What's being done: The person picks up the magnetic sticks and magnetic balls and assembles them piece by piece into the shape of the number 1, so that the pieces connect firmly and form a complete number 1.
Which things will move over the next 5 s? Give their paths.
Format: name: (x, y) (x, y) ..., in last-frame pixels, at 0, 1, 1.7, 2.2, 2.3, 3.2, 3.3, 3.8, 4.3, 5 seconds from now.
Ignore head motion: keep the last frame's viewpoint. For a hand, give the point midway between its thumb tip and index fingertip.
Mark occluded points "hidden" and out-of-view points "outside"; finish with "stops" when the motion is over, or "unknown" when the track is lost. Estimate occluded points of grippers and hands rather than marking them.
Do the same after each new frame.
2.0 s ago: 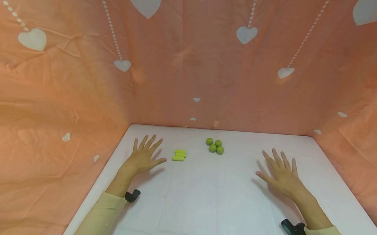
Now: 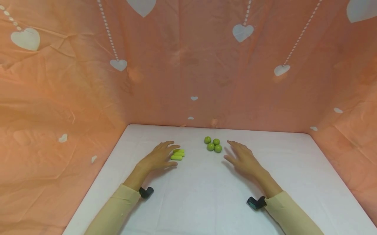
yellow-green magnetic stick: (176, 158) (176, 158) (176, 159) (176, 161) (176, 161) (182, 162) (182, 162) (192, 162) (199, 163) (203, 167)
green magnetic ball: (218, 149) (218, 149) (218, 148) (218, 149) (218, 149) (225, 150) (226, 150) (223, 152) (218, 156) (215, 161)
left hand: (176, 156) (176, 160) (175, 161) (174, 164) (174, 164) (180, 164) (182, 164) (191, 165) (197, 166) (201, 171)
right hand: (224, 149) (219, 148) (218, 148) (218, 149) (218, 149) (224, 151) (224, 150) (221, 153) (215, 158) (212, 163)

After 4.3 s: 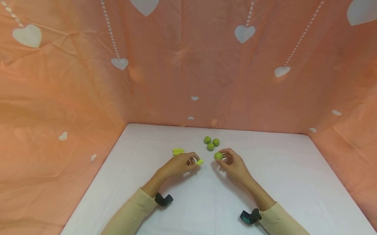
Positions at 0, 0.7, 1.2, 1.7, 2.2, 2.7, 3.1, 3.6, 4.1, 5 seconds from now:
yellow-green magnetic stick: (199, 163) (203, 167) (204, 169) (205, 169) (208, 166) (216, 159) stops
green magnetic ball: (218, 156) (214, 161) (212, 163) (212, 164) (216, 161) (224, 155) stops
left hand: (197, 165) (200, 170) (202, 172) (202, 172) (200, 167) (200, 157) (205, 149) (208, 147) (212, 147) (206, 151)
right hand: (215, 158) (212, 162) (210, 165) (209, 165) (214, 160) (221, 155) stops

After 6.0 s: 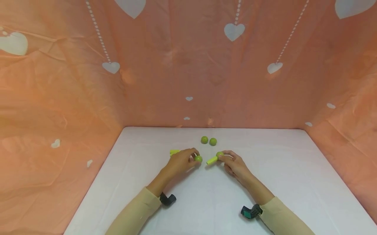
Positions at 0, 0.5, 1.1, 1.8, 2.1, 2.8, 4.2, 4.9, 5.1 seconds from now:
green magnetic ball: (199, 159) (200, 164) (202, 165) (203, 165) (202, 164) (201, 163) (203, 164) stops
left hand: (197, 160) (198, 165) (201, 167) (201, 166) (201, 165) (198, 164) (199, 165) (197, 163) (192, 159)
right hand: (217, 155) (217, 155) (218, 155) (217, 156) (217, 156) (215, 158) (206, 164) stops

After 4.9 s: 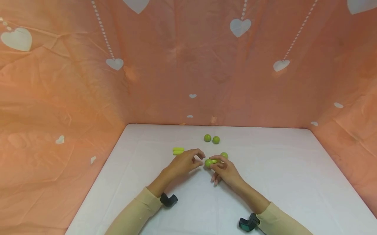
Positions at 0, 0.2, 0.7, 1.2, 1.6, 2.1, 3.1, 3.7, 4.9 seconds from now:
yellow-green magnetic stick: (215, 161) (216, 160) (218, 158) (220, 157) stops
yellow-green magnetic stick: (177, 153) (178, 153) (179, 153) (180, 153) (180, 153) (179, 155) (190, 160) (199, 164) (207, 163)
green magnetic ball: (209, 163) (209, 162) (211, 160) (213, 158) stops
left hand: (201, 161) (195, 157) (185, 153) (179, 153) (178, 154) (176, 156) (187, 162) (196, 166) (202, 165)
right hand: (208, 163) (208, 162) (210, 160) (213, 157) stops

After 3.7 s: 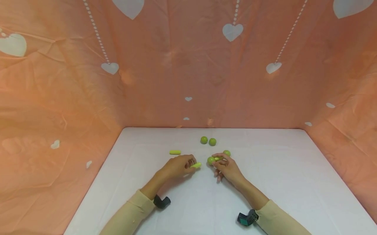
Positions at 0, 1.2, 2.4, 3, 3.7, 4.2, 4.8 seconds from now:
yellow-green magnetic stick: (196, 166) (203, 165) stops
left hand: (193, 168) (199, 167) (200, 159) (199, 146) (200, 140) stops

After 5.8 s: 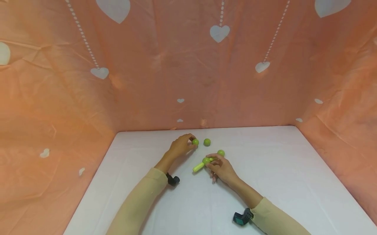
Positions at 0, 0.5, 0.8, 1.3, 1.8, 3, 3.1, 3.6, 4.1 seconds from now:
green magnetic ball: (196, 142) (195, 145) (194, 146) (191, 150) (187, 156) (185, 171) (186, 172) (187, 174) (189, 173)
left hand: (194, 143) (194, 146) (192, 147) (189, 151) (185, 157) (184, 172) (184, 173) (186, 175) (188, 175)

